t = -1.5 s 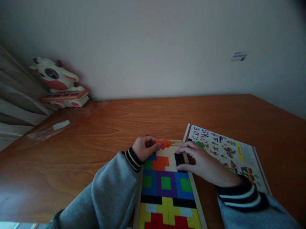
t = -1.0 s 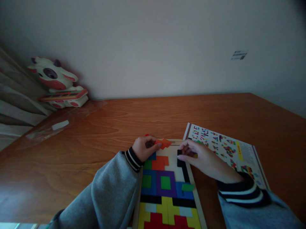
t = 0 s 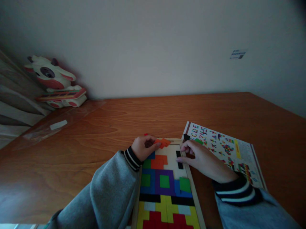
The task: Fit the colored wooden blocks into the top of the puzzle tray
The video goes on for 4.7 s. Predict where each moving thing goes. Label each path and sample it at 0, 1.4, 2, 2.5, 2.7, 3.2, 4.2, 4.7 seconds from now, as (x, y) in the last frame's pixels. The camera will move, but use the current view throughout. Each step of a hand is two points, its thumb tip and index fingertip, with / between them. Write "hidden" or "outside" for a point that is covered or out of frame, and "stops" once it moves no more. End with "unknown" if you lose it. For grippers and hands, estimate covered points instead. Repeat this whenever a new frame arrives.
orange zigzag block: (162, 142) (161, 140) (161, 141) (162, 141) (161, 141) (162, 141) (162, 141) (167, 147)
black bar block: (180, 160) (187, 143) (187, 143) (187, 143) (187, 143) (187, 143) (187, 143) hidden
green square block: (185, 184) (184, 186) (181, 171) (181, 166) (182, 168) (184, 175) (185, 184) (185, 184)
blue L-shaped block: (177, 186) (177, 187) (175, 175) (175, 169) (179, 168) (176, 169) (177, 177) (180, 174)
left hand: (161, 145)/(158, 146) (159, 143)/(158, 143) (160, 144)/(158, 144) (160, 144)/(158, 144) (160, 144)/(158, 144) (160, 144)/(158, 144) (160, 144)/(158, 144) (165, 150)/(163, 149)
right hand: (178, 159)/(182, 153) (175, 185)/(178, 170) (174, 182)/(175, 171) (176, 171)/(175, 165) (176, 160)/(175, 160) (180, 173)/(180, 172) (177, 169)/(178, 171) (170, 150)/(168, 146)

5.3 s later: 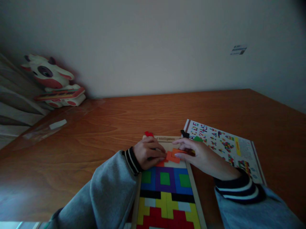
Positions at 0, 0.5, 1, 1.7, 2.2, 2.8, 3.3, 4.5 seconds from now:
left hand: (163, 158)/(167, 157) (163, 163)/(168, 160) (166, 175)/(171, 170) (162, 161)/(167, 160) (160, 161)/(168, 158) (155, 158)/(166, 158) (161, 161)/(167, 158) (161, 153)/(165, 150)
right hand: (177, 153)/(173, 147) (173, 158)/(172, 156) (173, 158)/(173, 155) (170, 165)/(171, 152) (170, 160)/(171, 153) (172, 159)/(172, 153) (173, 157)/(173, 153) (173, 157)/(172, 148)

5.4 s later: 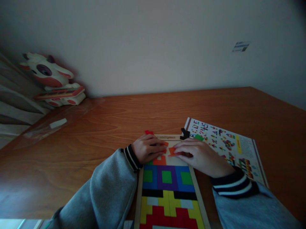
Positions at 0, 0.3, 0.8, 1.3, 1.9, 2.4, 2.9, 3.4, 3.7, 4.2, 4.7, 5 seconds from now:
orange zigzag block: (174, 151) (177, 154) (176, 154) (176, 147) (177, 145) (176, 145) (175, 147) (175, 147) (174, 146) (173, 146) (171, 149) (171, 150)
orange zigzag block: (160, 159) (159, 160) (160, 161) (163, 158) (166, 159) (166, 146) (167, 146) (167, 148) stops
left hand: (163, 154)/(167, 150) (162, 155)/(163, 152) (163, 156)/(168, 154) (165, 164)/(169, 151) (164, 165)/(173, 159) (164, 156)/(170, 154) (163, 155)/(171, 153) (162, 156)/(171, 155) stops
right hand: (178, 155)/(174, 155) (177, 157)/(178, 156) (178, 158)/(177, 156) (180, 149)/(179, 148) (180, 146)/(179, 144) (184, 147)/(178, 147) (183, 149)/(178, 149) (186, 154)/(176, 150) (185, 160)/(174, 156) (179, 159)/(175, 148) (179, 160)/(174, 147) (179, 160)/(175, 150)

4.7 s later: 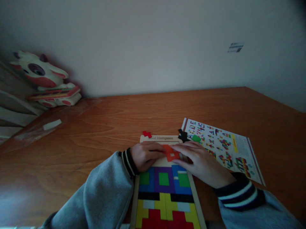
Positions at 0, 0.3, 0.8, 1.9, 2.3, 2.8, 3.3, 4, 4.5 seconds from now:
black bar block: (185, 139) (185, 139) (185, 139) (185, 139) (185, 139) (188, 139) (202, 131) (203, 135) (202, 135)
red zigzag block: (147, 134) (147, 134) (147, 134) (147, 134) (147, 134) (147, 135) (147, 135) (148, 137) (151, 139)
left hand: (158, 158)/(168, 157) (158, 158)/(168, 157) (160, 157)/(168, 150) (161, 159)/(162, 150) (154, 142)/(156, 138) (147, 137)/(149, 133) (148, 138)/(148, 133) (149, 140)/(150, 136) (150, 142)/(156, 140)
right hand: (176, 161)/(171, 148) (176, 161)/(172, 151) (175, 161)/(168, 150) (174, 160)/(168, 151) (199, 133)/(195, 131) (189, 140)/(186, 138) (204, 133)/(202, 132) (197, 134)/(195, 132) (169, 159)/(166, 151)

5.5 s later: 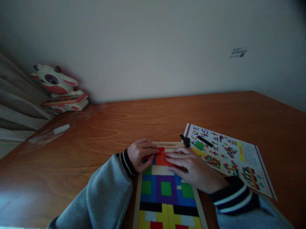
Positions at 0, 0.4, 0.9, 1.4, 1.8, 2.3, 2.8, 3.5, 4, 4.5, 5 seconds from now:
red zigzag block: (161, 149) (161, 149) (160, 149) (159, 147) (161, 149) (160, 148) (147, 136) stops
left hand: (153, 157)/(161, 153) (157, 155)/(161, 151) (158, 156)/(161, 152) (156, 150)/(161, 146) (158, 154)/(160, 149) (158, 153)/(160, 150) (147, 139)/(147, 138) (162, 165)/(164, 157) stops
right hand: (169, 169)/(163, 159) (170, 167)/(164, 158) (177, 162)/(170, 152) (171, 167)/(166, 155) (171, 168)/(165, 156) (182, 156)/(179, 145) (197, 147)/(196, 143) (176, 169)/(174, 157) (177, 175)/(173, 153) (176, 172)/(173, 151) (175, 169)/(174, 151)

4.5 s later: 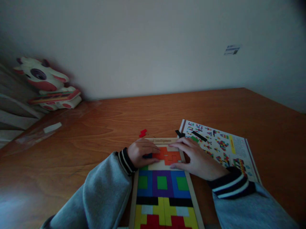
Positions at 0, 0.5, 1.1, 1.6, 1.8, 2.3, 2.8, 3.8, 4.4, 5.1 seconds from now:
black bar block: (200, 136) (200, 136) (200, 136) (200, 136) (200, 136) (199, 135) (201, 134) (154, 169) (158, 169) (158, 169)
left hand: (159, 162)/(161, 154) (159, 162)/(161, 154) (159, 162)/(162, 153) (158, 161)/(162, 154) (158, 161)/(162, 154) (156, 153)/(160, 150) (154, 150)/(159, 149) (156, 150)/(159, 148) (158, 168)/(162, 148) (157, 168)/(161, 150)
right hand: (172, 166)/(169, 146) (171, 164)/(170, 146) (174, 163)/(173, 152) (172, 163)/(169, 152) (180, 148)/(178, 143) (199, 137)/(198, 136) (203, 134)/(199, 135) (158, 168)/(158, 169) (185, 139)/(186, 135) (186, 138)/(185, 136)

